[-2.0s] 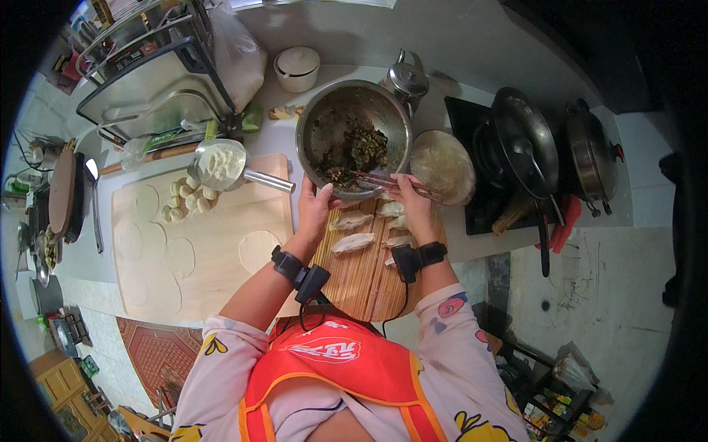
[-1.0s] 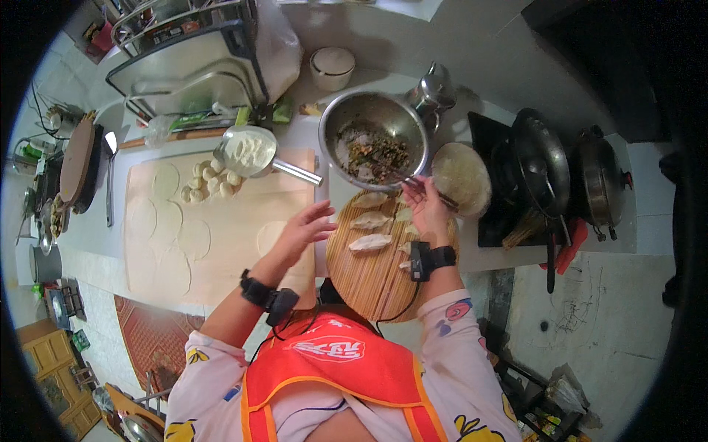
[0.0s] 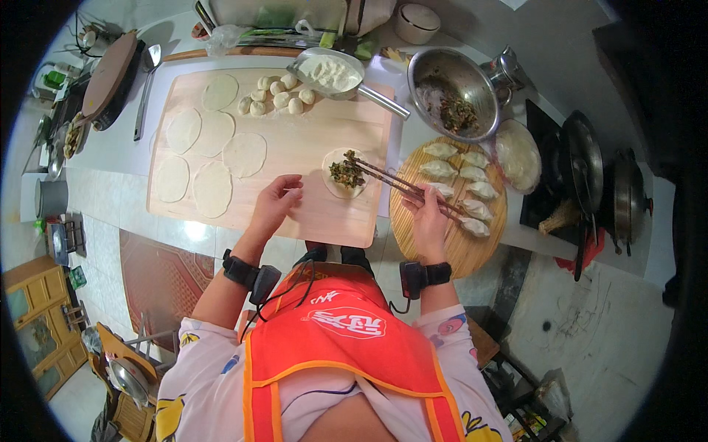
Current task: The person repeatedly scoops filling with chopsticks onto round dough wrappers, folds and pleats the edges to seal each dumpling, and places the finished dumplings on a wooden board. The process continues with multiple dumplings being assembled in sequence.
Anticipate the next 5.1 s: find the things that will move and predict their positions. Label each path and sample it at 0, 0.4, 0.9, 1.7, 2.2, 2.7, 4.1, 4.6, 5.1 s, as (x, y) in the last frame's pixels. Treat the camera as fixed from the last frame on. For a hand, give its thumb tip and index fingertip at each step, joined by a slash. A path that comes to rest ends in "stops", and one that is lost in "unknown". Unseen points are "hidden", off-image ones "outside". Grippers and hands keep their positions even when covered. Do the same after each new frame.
brown wooden chopsticks: (405, 187) (409, 192) (412, 180) (414, 180) (415, 172) (414, 177) (498, 150) stops
left hand: (298, 190)/(300, 178) (322, 203)/(326, 192) (327, 209)/(335, 192) (325, 209)/(335, 192) (323, 211)/(333, 194) (323, 211)/(333, 194) (327, 204)/(330, 192) (335, 205)/(335, 191) (335, 169)/(332, 163)
right hand: (434, 188)/(419, 186) (442, 187)/(427, 188) (439, 174)/(425, 176) (442, 172)/(428, 177) (438, 160)/(424, 167) (428, 165)/(414, 172) (439, 171)/(444, 173) (354, 192)/(357, 189) (357, 175)/(365, 165)

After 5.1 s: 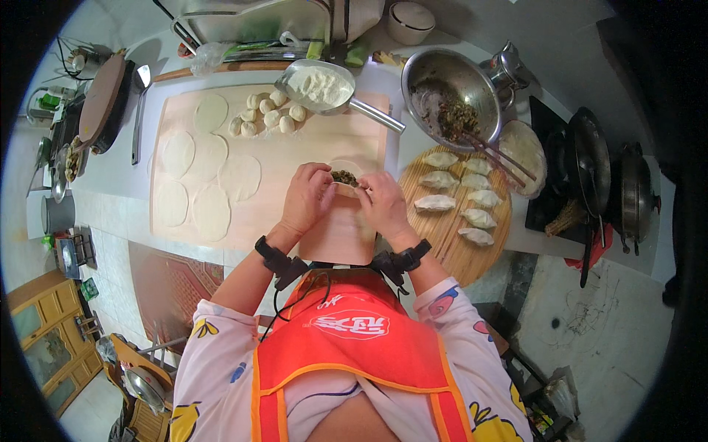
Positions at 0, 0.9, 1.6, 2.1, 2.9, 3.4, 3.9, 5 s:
left hand: (332, 186)/(328, 181) (338, 182)/(339, 169) (333, 160)/(334, 154) (338, 160)/(335, 157) (333, 188)/(343, 180) (331, 204)/(338, 189) (345, 188)/(345, 175) (323, 188)/(324, 164)
right hand: (355, 191)/(362, 181) (355, 183)/(355, 177) (364, 160)/(363, 155) (355, 171)/(355, 157) (357, 189)/(355, 185) (361, 203)/(365, 185) (362, 186)/(366, 179) (368, 184)/(367, 179)

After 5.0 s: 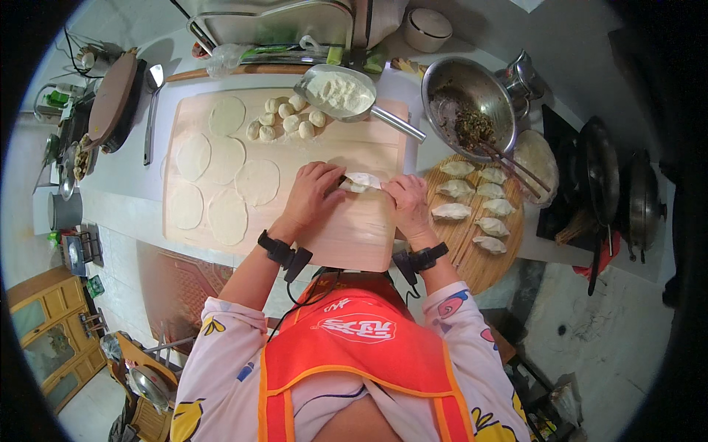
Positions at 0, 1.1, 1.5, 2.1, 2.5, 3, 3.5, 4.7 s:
round dumpling wrapper: (361, 181) (362, 184) (362, 183) (354, 182) (408, 216) (450, 230) (440, 231) (456, 231)
round dumpling wrapper: (258, 182) (258, 182) (258, 182) (258, 182) (258, 182) (258, 182) (262, 187) (349, 196)
left hand: (341, 195)/(343, 170) (338, 195)/(348, 181) (333, 195)/(342, 181) (331, 190)/(338, 169) (384, 220)/(388, 203) (426, 237)/(436, 232) (284, 185)/(272, 167) (354, 195)/(365, 190)
right hand: (386, 192)/(385, 186) (385, 195)/(381, 188) (386, 193)/(382, 186) (361, 194)/(362, 175) (412, 223)/(412, 209) (462, 237)/(463, 233) (432, 236)/(434, 225) (513, 154)/(506, 151)

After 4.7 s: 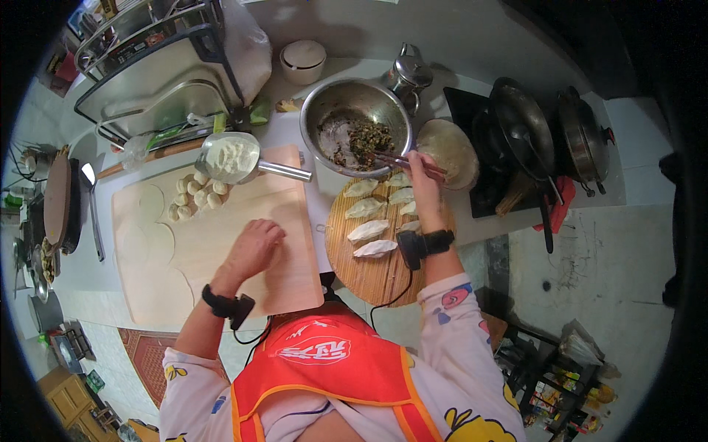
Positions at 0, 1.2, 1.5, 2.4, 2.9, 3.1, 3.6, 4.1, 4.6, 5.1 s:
brown wooden chopsticks: (407, 165) (405, 154) (404, 152) (318, 247) (320, 250) (320, 251) (318, 250) (330, 256) (321, 261) (315, 259)
left hand: (274, 245)/(282, 237) (333, 171)/(327, 161) (315, 202)/(314, 198) (225, 253)/(228, 248) (232, 253)/(234, 246) (238, 255)/(238, 241) (258, 266)/(249, 234) (265, 273)/(251, 233) stops
right hand: (415, 153)/(410, 151) (417, 143)/(405, 148) (424, 141)/(408, 145) (353, 221)/(344, 233) (369, 232)/(356, 238) (354, 236)/(343, 242) (359, 238)/(347, 243) (371, 247)/(358, 251) (363, 249)/(352, 254) (354, 249)/(343, 254)

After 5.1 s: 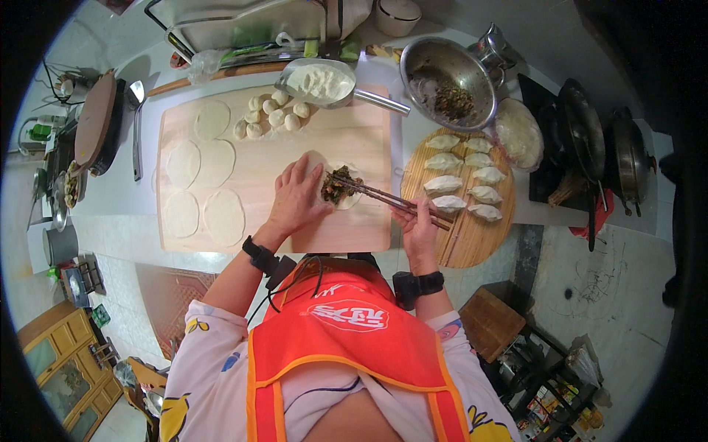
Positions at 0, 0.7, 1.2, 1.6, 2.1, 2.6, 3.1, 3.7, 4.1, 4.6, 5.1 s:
brown wooden chopsticks: (392, 200) (404, 206) (402, 200) (398, 199) (480, 151) (472, 143) (408, 197) (402, 196) (399, 196) (409, 191) (420, 194)
right hand: (426, 200)/(413, 203) (429, 199)/(415, 201) (424, 195)/(411, 197) (425, 191)/(411, 195) (513, 170)/(497, 164) (504, 152)/(486, 147) (438, 188)/(422, 191) (427, 187)/(413, 191) (424, 189)/(408, 193) (437, 187)/(424, 189) (452, 193)/(438, 195)

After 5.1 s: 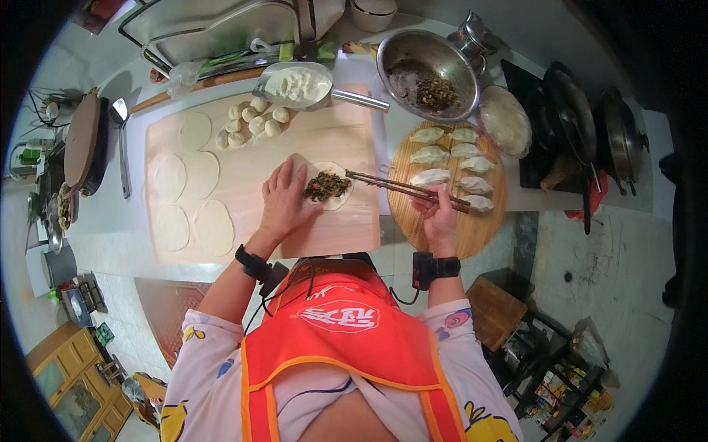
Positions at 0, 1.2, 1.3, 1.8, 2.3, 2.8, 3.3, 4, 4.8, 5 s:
brown wooden chopsticks: (407, 190) (395, 193) (407, 193) (471, 122) (476, 126) stops
left hand: (315, 210)/(303, 166) (313, 210)/(302, 166) (312, 211)/(301, 166) (311, 212)/(293, 167) (312, 221)/(310, 206) (319, 203)/(315, 195) (307, 178)/(306, 171) (320, 195)/(322, 178) (316, 184)/(317, 177) (314, 190)/(319, 178)
right hand: (440, 186)/(426, 189) (421, 178)/(409, 185) (435, 179)/(421, 185) (477, 113)/(473, 120) (343, 215)/(344, 211) (340, 193)/(343, 191) (348, 167)/(348, 163) (345, 191)/(346, 184) (340, 185)/(339, 171) (344, 187)/(342, 178)

